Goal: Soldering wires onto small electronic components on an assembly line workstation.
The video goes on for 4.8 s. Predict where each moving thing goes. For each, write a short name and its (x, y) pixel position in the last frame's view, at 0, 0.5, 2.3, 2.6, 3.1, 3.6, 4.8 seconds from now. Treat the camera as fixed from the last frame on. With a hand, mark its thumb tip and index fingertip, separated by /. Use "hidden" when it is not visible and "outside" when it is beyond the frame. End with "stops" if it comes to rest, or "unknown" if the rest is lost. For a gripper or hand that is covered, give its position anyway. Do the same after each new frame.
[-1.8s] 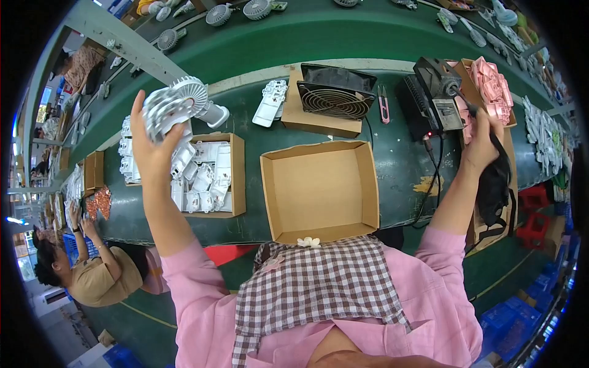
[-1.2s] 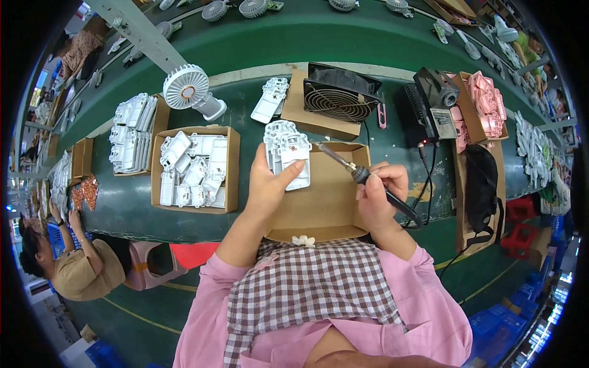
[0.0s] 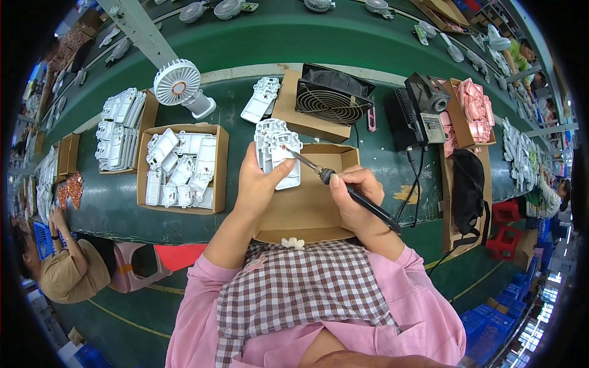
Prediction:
left hand: (291, 161)/(280, 141) (292, 161)/(280, 144) (283, 156)/(278, 144) (283, 156)/(278, 145) (285, 159)/(279, 146) (287, 161)/(281, 147) (283, 157)/(282, 154)

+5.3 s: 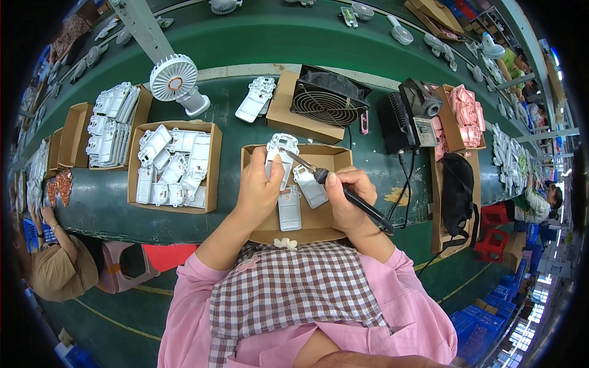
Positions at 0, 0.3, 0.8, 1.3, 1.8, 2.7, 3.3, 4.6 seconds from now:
black soldering iron: (337, 187) (336, 187) (341, 189) (337, 188) (335, 188) (335, 186) (353, 185) (345, 183)
stack of white plastic housings: (281, 158) (282, 159) (282, 160) (277, 157) (277, 158) (279, 161) (289, 164) (287, 175)
left hand: (278, 159)/(276, 155) (279, 161)/(277, 157) (281, 162)/(277, 157) (278, 158)/(278, 148) (277, 157)/(281, 150) (279, 159)/(283, 154) (288, 171)/(289, 160) (149, 199)/(154, 180)
right hand: (325, 177)/(335, 180) (323, 178)/(334, 179) (330, 180)/(339, 180) (326, 180)/(334, 181) (323, 177)/(332, 179) (324, 176)/(332, 178) (346, 178)/(353, 180) (341, 173)/(348, 177)

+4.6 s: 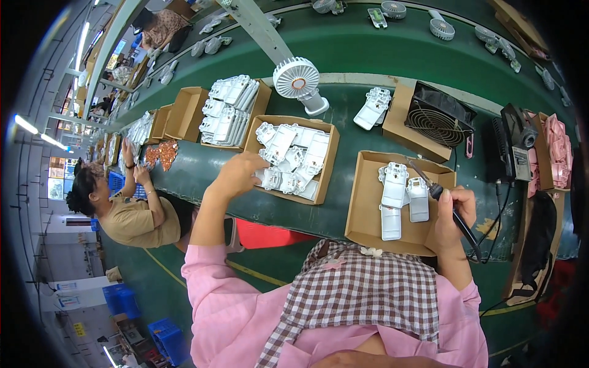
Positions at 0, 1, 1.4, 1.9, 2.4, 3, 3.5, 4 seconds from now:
stack of white plastic housings: (269, 177) (272, 175) (269, 150) (274, 167) (283, 172) (284, 170) (372, 165) (386, 164)
left hand: (258, 181)/(267, 166) (262, 178)/(273, 166) (261, 147)/(273, 143) (259, 162)/(280, 154) (279, 182)/(274, 163) (282, 179)/(274, 151) (385, 181)/(378, 154) (399, 177)/(385, 153)

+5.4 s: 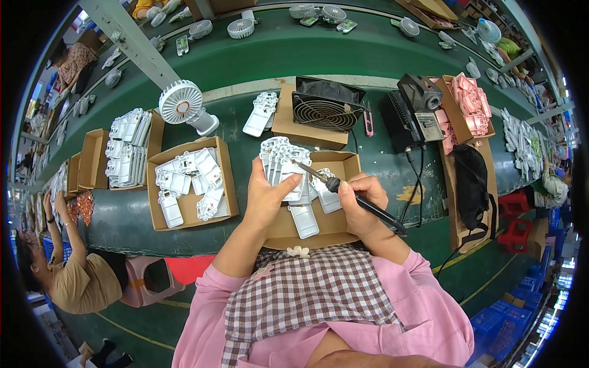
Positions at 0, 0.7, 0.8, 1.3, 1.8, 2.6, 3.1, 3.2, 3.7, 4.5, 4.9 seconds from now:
left hand: (298, 175)/(280, 155) (301, 177)/(282, 156) (305, 179)/(283, 156) (286, 170)/(278, 158) (288, 169)/(279, 159) (290, 173)/(281, 162) (287, 171)/(287, 158) stops
right hand: (339, 186)/(349, 189) (349, 188)/(356, 189) (353, 192)/(360, 190) (336, 188)/(345, 190) (334, 188)/(343, 190) (334, 187)/(343, 188) (346, 190)/(354, 189) (347, 191)/(355, 189) (340, 193)/(349, 191) (329, 191)/(338, 192) (330, 188)/(340, 191)

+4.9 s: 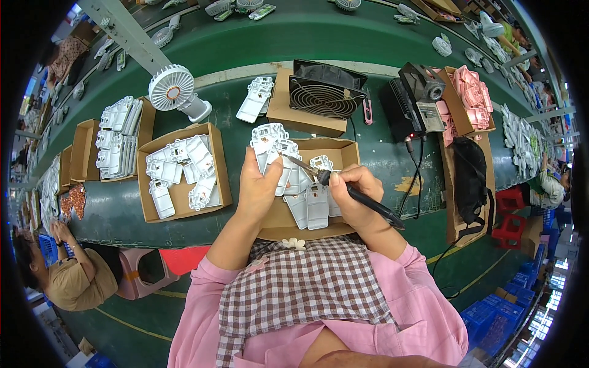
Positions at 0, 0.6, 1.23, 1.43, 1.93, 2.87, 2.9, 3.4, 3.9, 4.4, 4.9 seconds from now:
stack of white plastic housings: (273, 154) (277, 155) (283, 158) (283, 159) (283, 159) (286, 160) (286, 160) (285, 154) (281, 158) stops
left hand: (280, 159)/(276, 146) (283, 159)/(278, 145) (281, 156)/(286, 149) (282, 157)/(286, 152) (282, 157)/(285, 152) (284, 160)/(283, 152) (284, 160)/(283, 153) (291, 161)/(284, 150) (282, 156)/(287, 152) stops
right hand: (328, 178)/(339, 180) (329, 178)/(338, 180) (334, 176)/(343, 178) (330, 174)/(339, 177) (329, 174)/(338, 178) (327, 176)/(338, 178) (327, 176)/(337, 178) (347, 182)/(355, 179) (330, 176)/(340, 177) stops

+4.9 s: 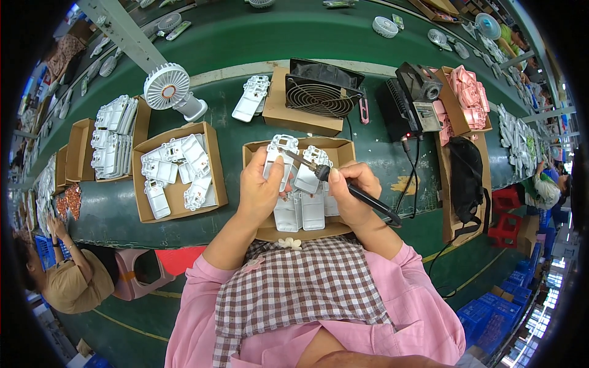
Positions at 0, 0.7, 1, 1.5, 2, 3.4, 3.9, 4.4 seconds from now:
black soldering iron: (340, 184) (356, 180) (351, 182) (345, 181) (345, 181) (348, 181) stops
stack of white plastic housings: (281, 159) (287, 170) (271, 167) stops
stack of white plastic housings: (156, 199) (156, 199) (155, 194) (153, 190) (148, 181) (185, 178) (160, 164) (165, 171)
left hand: (281, 158)/(285, 153) (286, 174)/(279, 153) (160, 194)/(149, 197) (165, 193)/(150, 202) (153, 176)/(136, 180) (177, 185)/(186, 168) (144, 172)/(151, 155) (164, 188)/(157, 157)
right hand: (328, 175)/(337, 176) (353, 172)/(358, 176) (347, 174)/(352, 177) (340, 172)/(346, 175) (339, 172)/(345, 175) (342, 172)/(349, 175) (344, 173)/(351, 176) (347, 171)/(353, 176)

